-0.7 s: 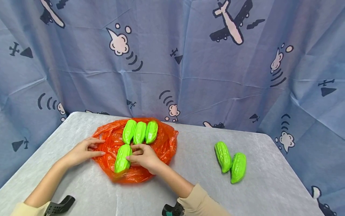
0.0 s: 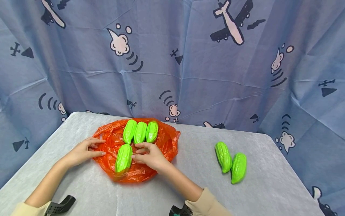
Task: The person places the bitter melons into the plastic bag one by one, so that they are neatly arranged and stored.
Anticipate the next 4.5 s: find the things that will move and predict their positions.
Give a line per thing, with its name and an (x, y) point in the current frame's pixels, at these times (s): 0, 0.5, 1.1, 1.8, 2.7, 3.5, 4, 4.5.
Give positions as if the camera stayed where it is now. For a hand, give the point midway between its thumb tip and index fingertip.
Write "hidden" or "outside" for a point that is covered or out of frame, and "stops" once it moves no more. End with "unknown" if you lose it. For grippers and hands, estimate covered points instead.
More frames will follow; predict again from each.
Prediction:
right hand: (139, 151) (150, 149) (172, 143) (201, 136) (223, 131) (232, 136) (230, 141) (225, 144)

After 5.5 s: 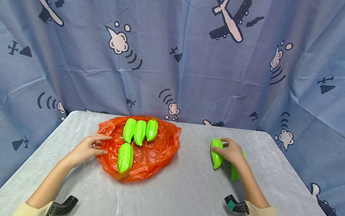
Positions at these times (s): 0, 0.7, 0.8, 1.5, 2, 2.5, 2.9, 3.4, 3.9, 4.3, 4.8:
green bitter melon: (217, 153) (218, 154) (218, 154) (217, 147) (215, 141) (210, 139) (207, 139) (198, 138) (185, 134) (173, 133) (160, 134)
right hand: (222, 144) (224, 144) (224, 143) (225, 136) (224, 132) (220, 129) (216, 129) (208, 128) (194, 124) (182, 122) (168, 124)

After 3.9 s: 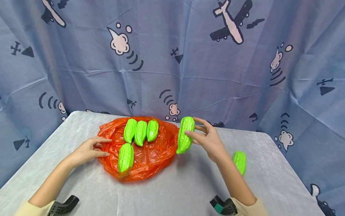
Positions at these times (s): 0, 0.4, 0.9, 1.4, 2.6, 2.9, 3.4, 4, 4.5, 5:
green bitter melon: (185, 134) (174, 133) (161, 134) (152, 140) (146, 154) (144, 157) (142, 158) stops
right hand: (195, 125) (183, 123) (168, 125) (159, 131) (153, 147) (151, 150) (148, 153) (147, 153) (150, 149) (157, 142)

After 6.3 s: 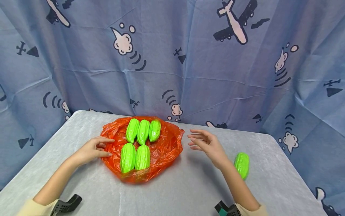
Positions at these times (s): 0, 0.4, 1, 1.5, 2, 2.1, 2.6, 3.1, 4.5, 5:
green bitter melon: (242, 166) (242, 166) (242, 166) (242, 166) (242, 166) (242, 166) (242, 166) (241, 168) (235, 161) (230, 160)
right hand: (197, 135) (210, 135) (229, 138) (243, 140) (251, 143) (252, 144) (248, 149) (245, 154) (242, 148) (237, 147)

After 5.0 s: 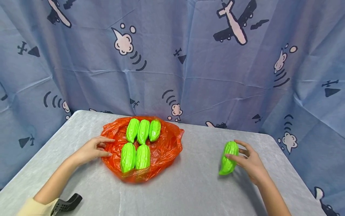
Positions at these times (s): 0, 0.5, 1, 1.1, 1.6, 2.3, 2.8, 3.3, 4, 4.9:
green bitter melon: (229, 158) (222, 154) (216, 145) (215, 144) (208, 137) (192, 131) (177, 133) (166, 135) (158, 142) (157, 152)
right hand: (236, 147) (229, 143) (222, 134) (221, 133) (214, 125) (198, 119) (183, 122) (171, 124) (163, 132) (162, 145)

